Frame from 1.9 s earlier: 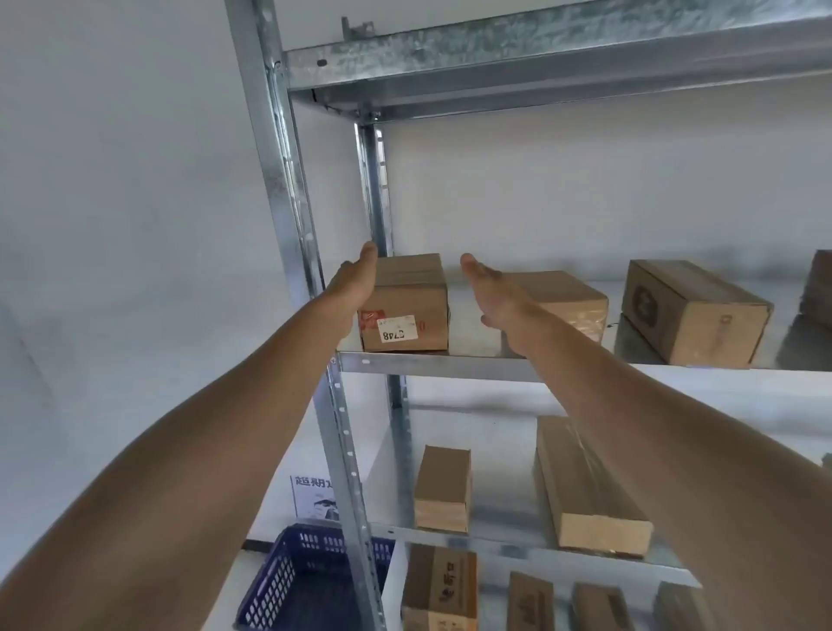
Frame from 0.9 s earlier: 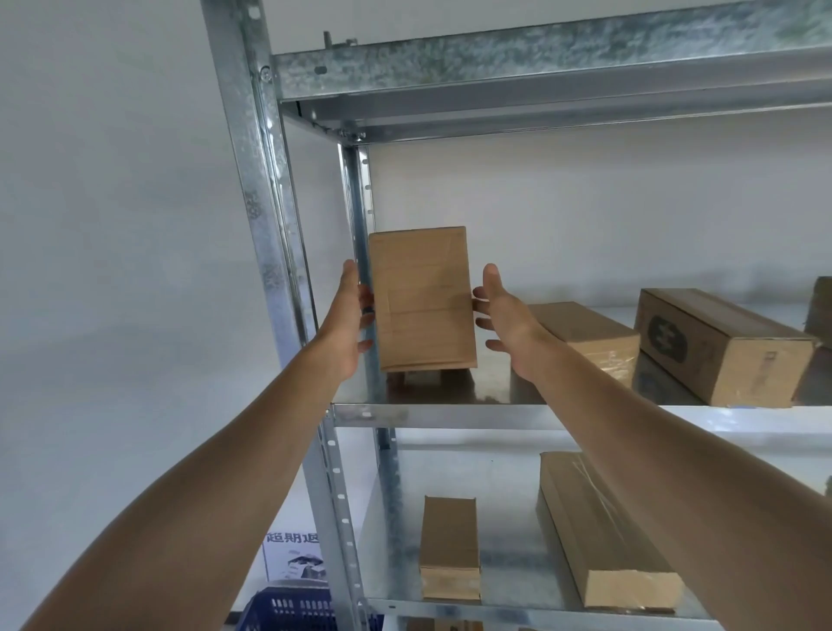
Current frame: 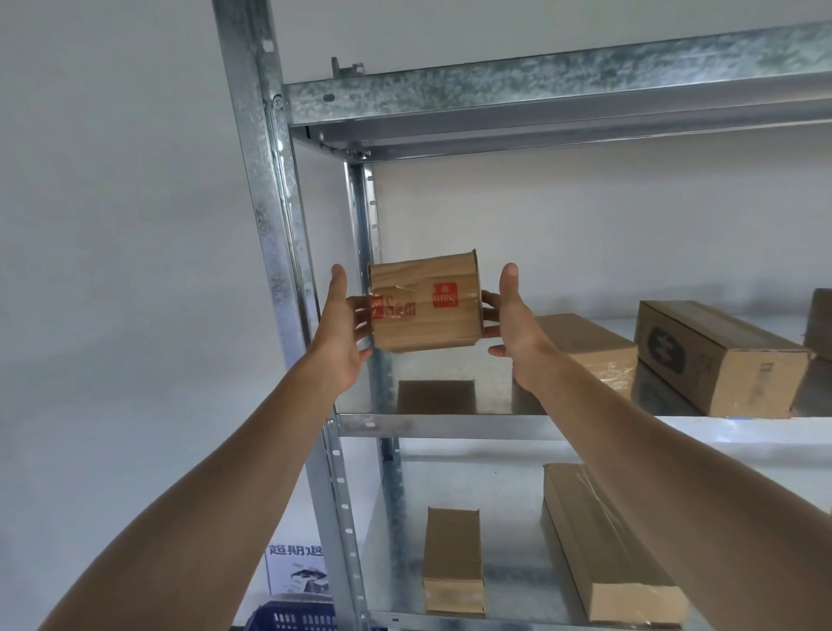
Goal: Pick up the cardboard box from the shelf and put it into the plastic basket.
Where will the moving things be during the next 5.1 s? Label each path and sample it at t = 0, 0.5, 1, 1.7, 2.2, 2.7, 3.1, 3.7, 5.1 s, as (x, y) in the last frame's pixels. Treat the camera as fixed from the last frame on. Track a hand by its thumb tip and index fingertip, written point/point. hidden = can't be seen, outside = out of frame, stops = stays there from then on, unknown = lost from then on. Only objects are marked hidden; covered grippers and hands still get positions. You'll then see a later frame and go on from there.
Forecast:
cardboard box with red logos: (425, 302) (426, 314) (422, 352) (460, 357) (460, 357) (460, 357) (460, 357) (460, 357) hidden
small cardboard box with handwritten label: (589, 351) (589, 351) (589, 351) (589, 351) (589, 351) (595, 333) (600, 337) (596, 345) outside
left hand: (337, 266)/(386, 296) (350, 270)/(396, 294) (361, 283)/(397, 321) (487, 217)/(483, 230) (563, 296)/(542, 334) (554, 279)/(567, 308) (537, 277)/(566, 312) (529, 287)/(564, 311) outside
right hand: (512, 265)/(476, 291) (503, 270)/(467, 314) (487, 292)/(462, 334) (569, 225)/(552, 262) (622, 284)/(610, 324) (652, 285)/(618, 318) (676, 276)/(621, 322) (669, 286)/(621, 319) unknown

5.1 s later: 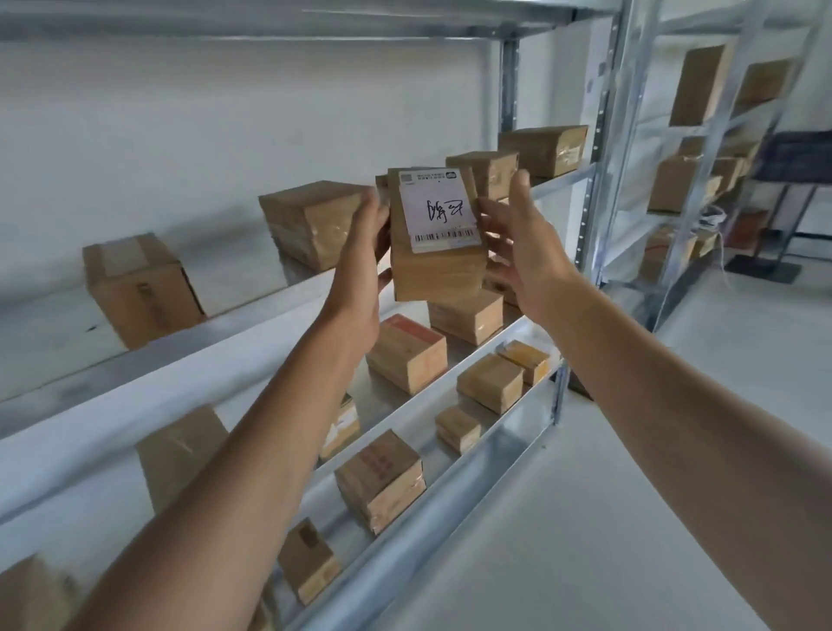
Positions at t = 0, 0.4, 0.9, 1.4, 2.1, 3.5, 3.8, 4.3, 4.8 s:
small cardboard box with handwritten label: (437, 234) (581, 279) (636, 262) (679, 246) (659, 243) (609, 306) (600, 331) (582, 353) (575, 364)
left hand: (369, 194)/(419, 200) (543, 243)/(570, 254) (603, 232)/(615, 242) (656, 223)/(666, 234) (643, 229)/(650, 232) (602, 297)/(607, 300) (594, 324)/(600, 323) (579, 343)/(581, 349) (572, 353)/(571, 366)
right hand: (520, 174)/(474, 202) (665, 240)/(611, 262) (695, 232)/(657, 248) (731, 217)/(699, 233) (686, 219)/(670, 231) (614, 292)/(613, 299) (603, 319)/(603, 326) (585, 341)/(584, 350) (578, 352)/(578, 359)

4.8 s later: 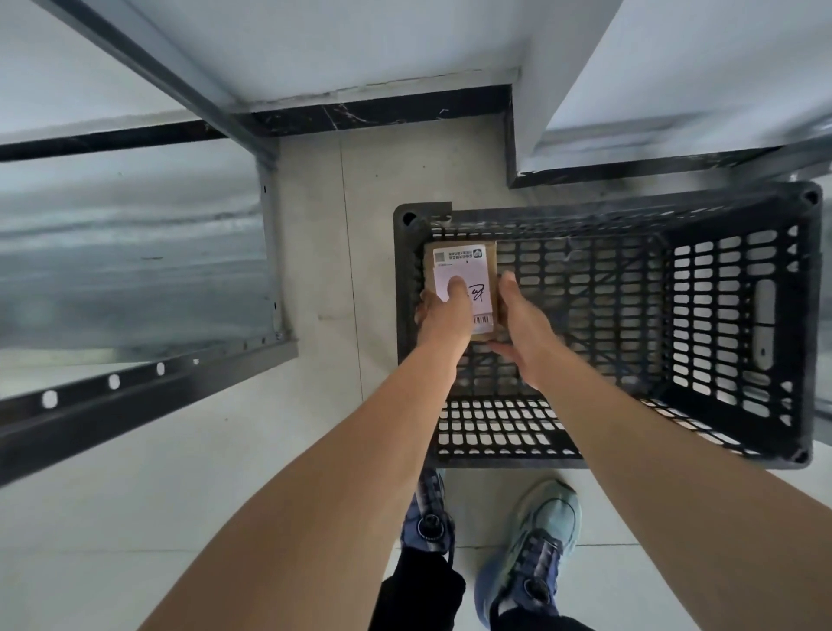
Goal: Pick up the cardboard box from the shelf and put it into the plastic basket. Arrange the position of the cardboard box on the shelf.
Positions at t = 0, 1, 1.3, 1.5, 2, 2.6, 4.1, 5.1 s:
left hand: (458, 272)/(444, 284) (438, 221)/(506, 279) unknown
right hand: (505, 277)/(474, 292) (609, 179)/(536, 197) unknown

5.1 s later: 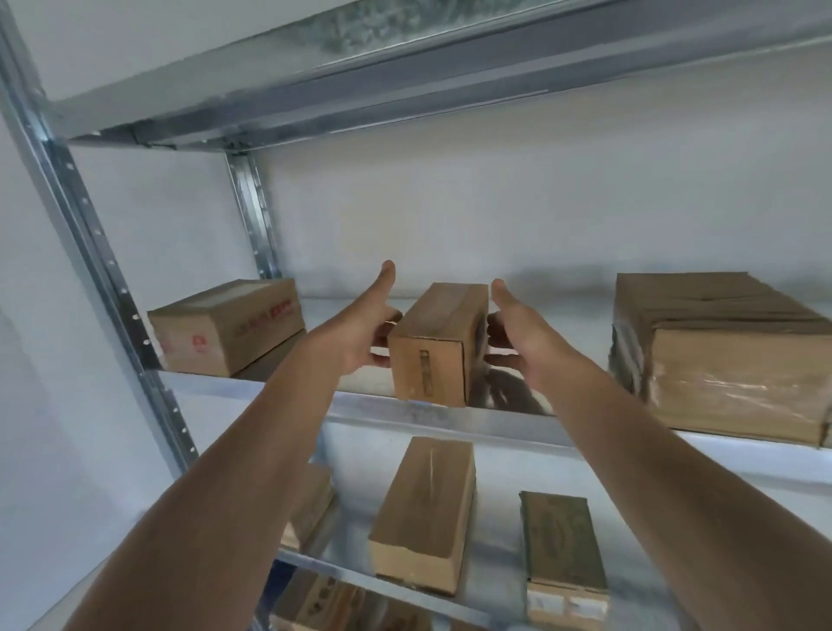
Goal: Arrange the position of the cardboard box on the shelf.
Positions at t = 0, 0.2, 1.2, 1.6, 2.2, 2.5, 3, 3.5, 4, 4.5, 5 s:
narrow cardboard box with black logo: (439, 342) (441, 336) (438, 288) (447, 314) (448, 317) (448, 333) (442, 338) stops
large taped cardboard box: (723, 355) (723, 355) (723, 355) (723, 355) (723, 355) (723, 355) (723, 355) (723, 355) (712, 355) (728, 282) (742, 304)
left hand: (397, 259)/(417, 329) (401, 260)/(435, 328) (364, 247)/(413, 274) (357, 257)/(417, 276) (365, 274)/(419, 297) (374, 278)/(420, 306) (379, 246)/(417, 263) (612, 223)/(600, 245) (667, 245)/(685, 321) (624, 221)/(664, 260) (627, 231)/(663, 278)
right hand: (492, 279)/(468, 316) (495, 274)/(465, 310) (505, 242)/(473, 272) (518, 255)/(464, 275) (513, 271)/(467, 309) (502, 283)/(460, 317) (518, 258)/(493, 281) (787, 146)/(724, 187) outside/(764, 323) outside/(794, 280) outside/(809, 269)

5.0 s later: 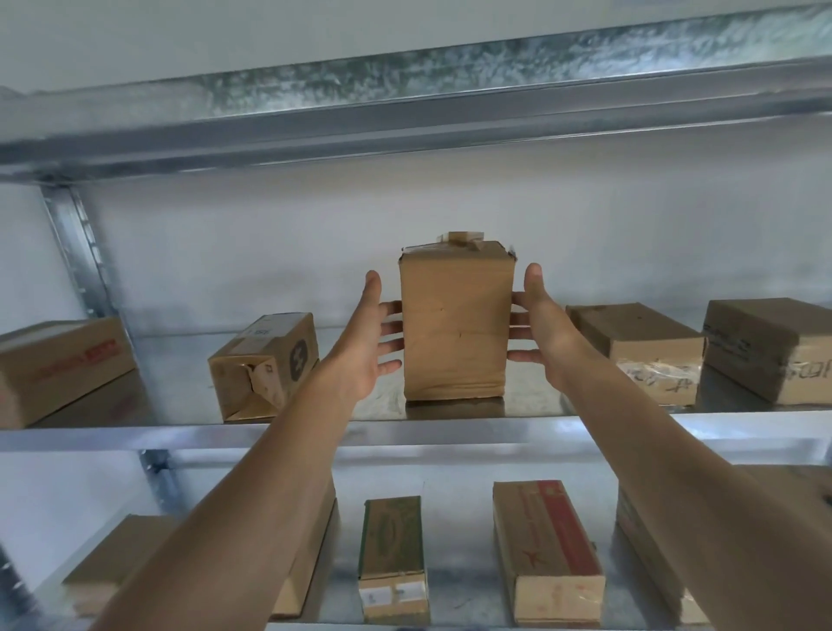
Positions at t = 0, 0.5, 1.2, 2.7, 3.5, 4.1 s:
large taped cardboard box: (456, 320) (453, 318) (459, 352) (489, 351) stops
medium cardboard box with handwritten label: (641, 350) (641, 350) (641, 350) (588, 328) (596, 317) (589, 335)
left hand: (375, 271)/(410, 304) (365, 270)/(408, 291) (393, 292)/(423, 319) (606, 283)/(602, 309) (599, 269)/(609, 294) (600, 277)/(616, 298)
right hand: (533, 264)/(497, 294) (545, 268)/(499, 288) (530, 298)/(494, 322) (729, 268)/(674, 307) (781, 255)/(697, 289) (743, 280)/(680, 303)

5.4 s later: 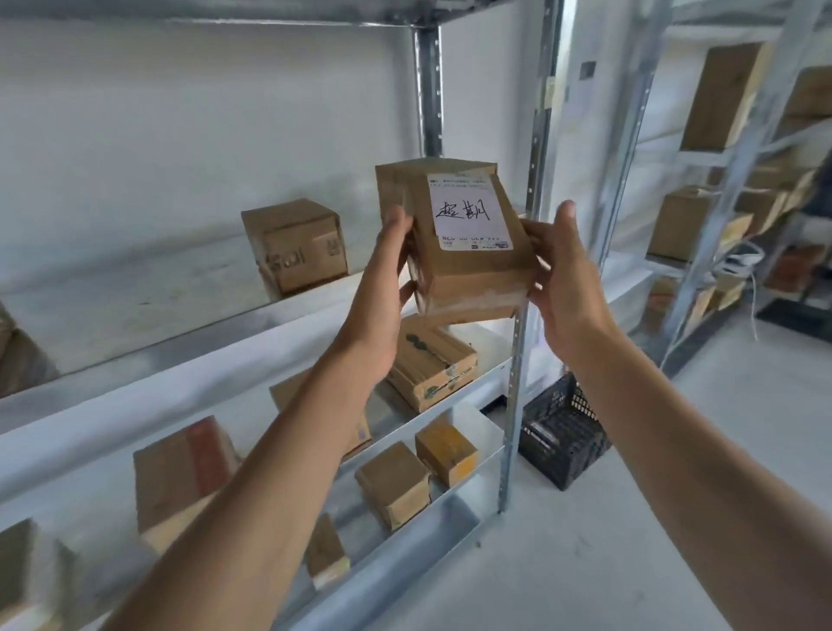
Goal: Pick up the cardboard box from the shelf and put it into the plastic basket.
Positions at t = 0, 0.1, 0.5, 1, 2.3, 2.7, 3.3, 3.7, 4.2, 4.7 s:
medium cardboard box with handwritten label: (471, 245) (522, 257) (658, 286) (646, 290) (582, 359) (567, 403) (556, 421) stops
left hand: (403, 208)/(437, 207) (468, 222)/(496, 222) (633, 262)/(644, 262) (626, 271)/(637, 274) (574, 350)/(583, 351) (557, 393)/(561, 402) (550, 408)/(551, 421) (548, 407)/(549, 419) (533, 340)/(530, 353) (549, 269)/(538, 281)
right hand: (568, 205)/(512, 224) (620, 218)/(563, 236) (741, 258)/(685, 273) (694, 261)/(659, 282) (593, 347)/(588, 356) (573, 388)/(570, 399) (562, 408)/(562, 419) (559, 396)/(560, 413) (543, 327)/(537, 336) (555, 261)/(541, 264)

